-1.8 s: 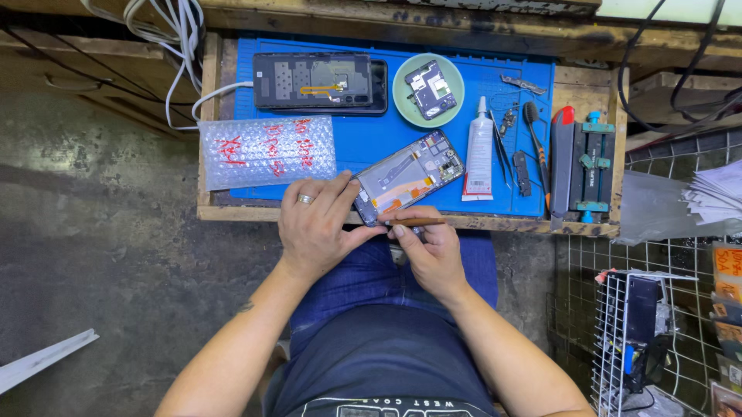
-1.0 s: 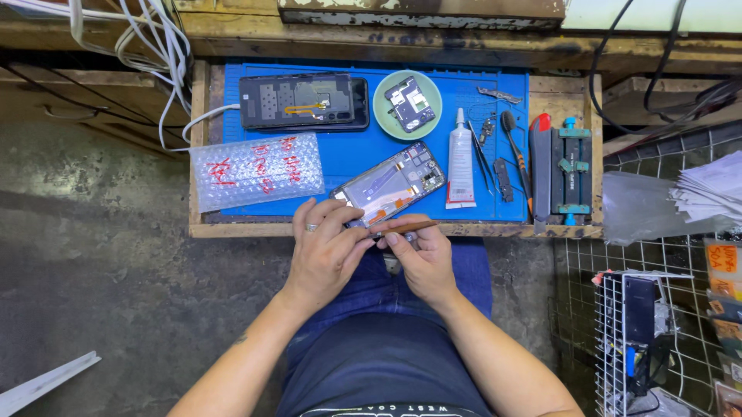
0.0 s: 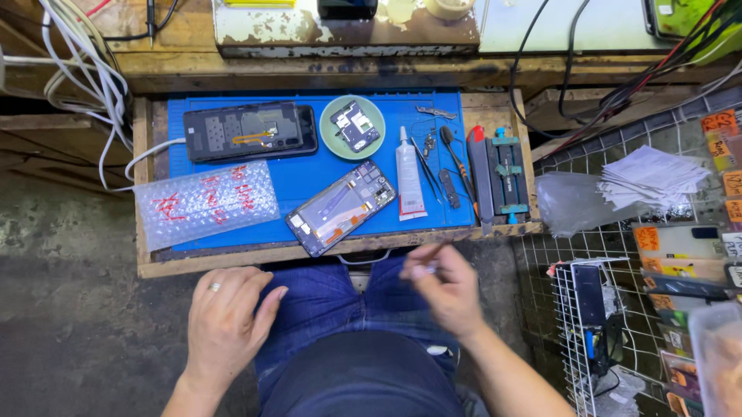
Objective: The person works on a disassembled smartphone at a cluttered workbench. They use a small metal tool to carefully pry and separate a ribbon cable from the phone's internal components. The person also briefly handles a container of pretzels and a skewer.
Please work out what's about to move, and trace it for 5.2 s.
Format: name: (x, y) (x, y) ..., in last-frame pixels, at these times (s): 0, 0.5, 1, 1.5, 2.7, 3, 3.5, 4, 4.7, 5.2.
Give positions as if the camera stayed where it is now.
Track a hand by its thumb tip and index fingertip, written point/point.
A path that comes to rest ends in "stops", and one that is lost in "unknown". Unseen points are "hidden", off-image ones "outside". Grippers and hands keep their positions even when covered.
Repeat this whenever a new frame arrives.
disassembled smartphone frame with orange ribbon cable: (341, 208) (341, 208) (341, 208) (341, 208) (347, 202) (349, 200) stops
brown-handled pry knife: (429, 258) (554, 227) (512, 221) (442, 155) (402, 181) (411, 176) stops
slim silver screwdriver: (427, 270) (437, 245) (448, 218) (459, 190) hidden hidden hidden (652, 339) (667, 356) (647, 330)
clear plastic container of fried rings with sauce cup: (721, 359) (721, 359) (721, 359) (721, 359) (721, 359) (721, 359) (721, 359) (721, 359) (723, 291) (688, 255)
wooden skewer: hidden (675, 147) (675, 147) (675, 147) (675, 147) (675, 147) (675, 147) (675, 147) (726, 278) (626, 257)
left hand: (281, 291)/(267, 278) (267, 285)/(252, 271) (226, 252)/(204, 234) (179, 208)/(152, 191) (323, 239)/(317, 177) (323, 232)/(322, 169) (333, 233)/(319, 183) (333, 237)/(318, 191) stops
right hand: (416, 270)/(414, 257) (534, 233)/(536, 223) (496, 236)/(498, 224) (437, 184)/(444, 167) (402, 201)/(408, 183) (407, 200)/(420, 171) (529, 225)/(541, 212) (736, 368)/(717, 335) (738, 367)/(715, 364) (718, 330)/(677, 284)

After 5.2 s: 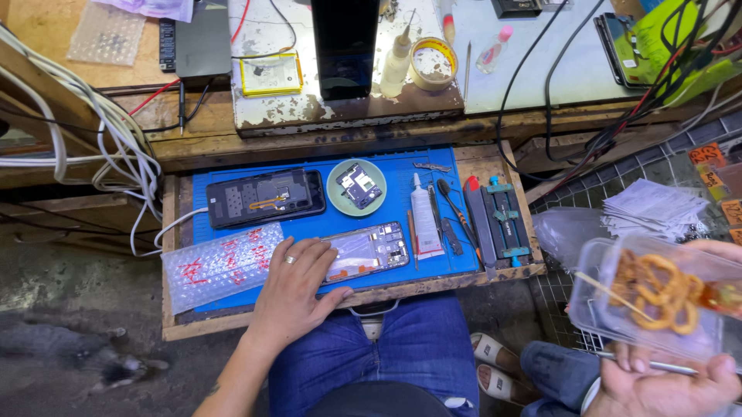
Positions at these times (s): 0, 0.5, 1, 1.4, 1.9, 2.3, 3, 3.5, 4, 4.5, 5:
slim silver screwdriver: (661, 366) hidden hidden hidden (457, 252) (465, 254) (445, 215) hidden hidden hidden hidden
clear plastic container of fried rings with sauce cup: (654, 297) (428, 269) (242, 195) (206, 122) (209, 86) (210, 84) (199, 100) (193, 145) (188, 160) (177, 169) (196, 116)
wooden skewer: (614, 297) (398, 332) (259, 261) (244, 168) (250, 117) (253, 120) (243, 135) (241, 184) (240, 217) (231, 224) (253, 165)
dark gray power bank: (203, 42) (203, 42) (203, 42) (203, 42) (203, 42) (203, 42) (203, 42) (203, 42) (144, 12) outside outside
irregular brown fried snack piece: (626, 278) (387, 298) (236, 233) (215, 158) (221, 112) (226, 113) (210, 129) (200, 171) (192, 182) (186, 191) (204, 137)
left hand: (349, 291)/(332, 251) (356, 241)/(374, 222) (201, 200)/(222, 163) (172, 127)/(180, 106) (185, 87)/(186, 72) (189, 90)/(187, 68) (172, 107)/(171, 87) (171, 157)/(173, 133) (169, 177)/(169, 151) (161, 190)/(160, 164) (178, 131)/(182, 112)
right hand: (729, 363)/(682, 317) (495, 269)/(458, 240) (363, 208)/(347, 193) (412, 229)/(394, 217) (439, 240)/(425, 229) (444, 244)/(433, 233) (413, 211)/(412, 198) (230, 73)/(229, 41) (188, 72)/(191, 53) (160, 45)/(167, 33) (246, 122)/(262, 117)

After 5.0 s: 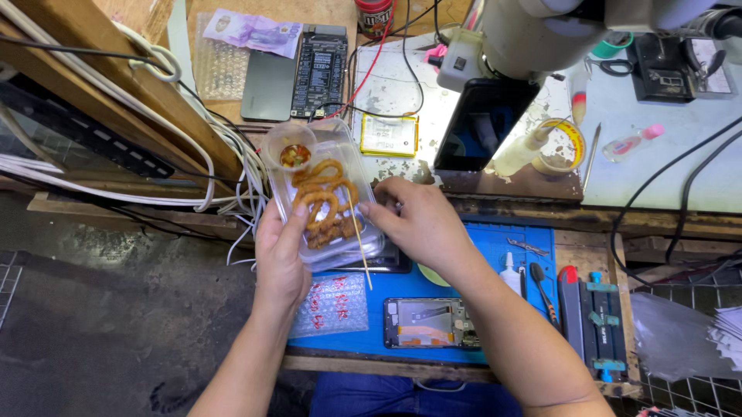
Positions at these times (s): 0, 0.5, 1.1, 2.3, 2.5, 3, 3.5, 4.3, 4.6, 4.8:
slim silver screwdriver: hidden hidden hidden hidden hidden (441, 220) (480, 254) (495, 276) stops
clear plastic container of fried rings with sauce cup: (322, 195) (324, 149) (314, 105) (310, 96) (315, 93) (327, 102) stops
wooden skewer: (361, 243) (361, 197) (345, 141) (335, 129) (337, 127) (339, 132) (329, 90) (323, 94) hidden hidden
irregular brown fried snack piece: (333, 233) (337, 188) (323, 135) (318, 125) (320, 122) (329, 125) (340, 130) stops
left hand: (303, 206)/(307, 182) (277, 146)/(299, 132) (266, 100)/(276, 92) (289, 120)/(272, 105) (294, 124)/(264, 103) (321, 147)/(329, 127) (321, 80)/(319, 79) (317, 70)/(314, 74) (323, 76)/(318, 76) (325, 73)/(319, 72)
right hand: (367, 207)/(379, 197) (372, 170)/(376, 162) (355, 121)/(359, 118) (351, 103)/(364, 106) (359, 116)/(372, 108) (422, 210)/(423, 195) (458, 243)/(457, 227) (475, 266)/(476, 251) stops

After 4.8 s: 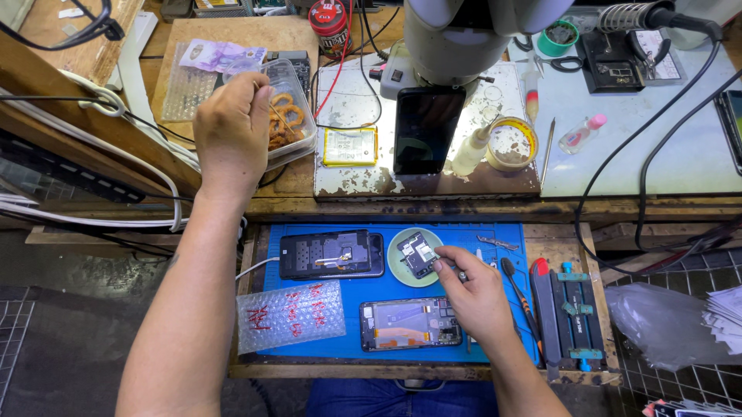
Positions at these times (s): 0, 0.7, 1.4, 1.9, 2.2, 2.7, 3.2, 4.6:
wooden skewer: hidden hidden hidden (266, 85) (277, 93) (244, 65) hidden (251, 76)
irregular brown fried snack piece: (283, 138) (283, 138) (278, 123) (275, 113) (283, 119) (269, 113) (251, 91) (263, 92)
left hand: (269, 88)/(264, 88) (279, 97)/(272, 97) (270, 88)/(266, 87) (259, 58)/(256, 67) (266, 65)/(268, 71) (224, 41)/(231, 41) (225, 33)/(224, 28) (239, 46)/(246, 46)

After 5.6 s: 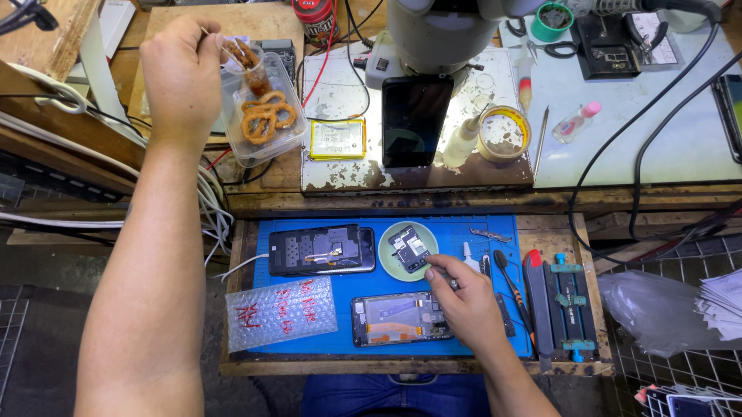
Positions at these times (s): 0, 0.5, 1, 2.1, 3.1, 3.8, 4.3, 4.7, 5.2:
wooden skewer: (220, 45) (233, 61) (219, 48) hidden (210, 35) (199, 53) (210, 92) (215, 113) (222, 131)
irregular brown fried snack piece: (242, 53) (244, 59) (245, 48) (237, 55) (235, 44) (232, 78) (266, 103) (265, 110) (271, 115)
left hand: (212, 38)/(221, 29) (223, 44)/(229, 46) (193, 24)/(206, 18) (214, 34)/(220, 34) (169, 8)/(179, 23) (157, 11)/(180, 41) (175, 79)/(183, 77) (183, 116)/(185, 112) (193, 138)/(195, 135)

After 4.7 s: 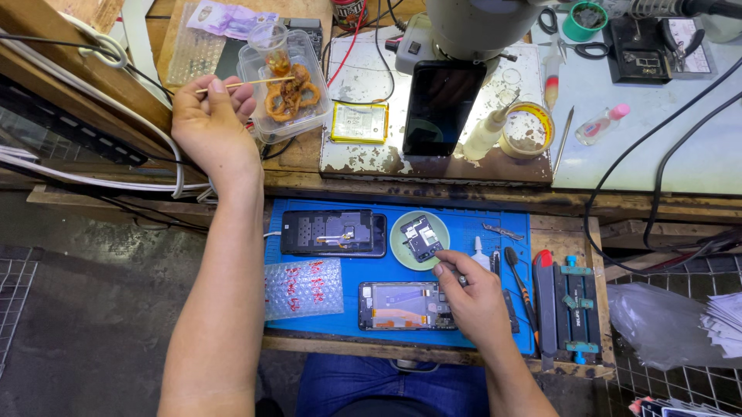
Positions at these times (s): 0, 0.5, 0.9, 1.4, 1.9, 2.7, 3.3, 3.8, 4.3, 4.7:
slim silver screwdriver: (459, 277) (459, 278) (457, 280) (467, 294) (475, 296) (487, 300) (556, 360) (601, 388) (646, 379) (547, 369)
wooden skewer: (246, 83) (251, 103) (194, 130) outside outside outside (199, 169) (224, 121) (206, 100) (187, 110)
irregular brown fried snack piece: (296, 85) (302, 90) (269, 94) (262, 407) hidden hidden hidden hidden hidden hidden
left hand: (214, 83)/(215, 80) (222, 107)/(224, 104) (143, 146)/(149, 142) outside outside outside (182, 173)/(184, 164) (201, 116)/(191, 100) (179, 98)/(167, 91) (165, 115)/(166, 105)
right hand: (438, 268)/(438, 254) (436, 269)/(436, 255) (431, 273)/(431, 259) (442, 286)/(439, 271) (472, 254)/(472, 243) (460, 289)/(459, 277) (527, 333)/(527, 317) (574, 356)/(573, 339) (616, 346)/(626, 328) (528, 356)/(537, 326)

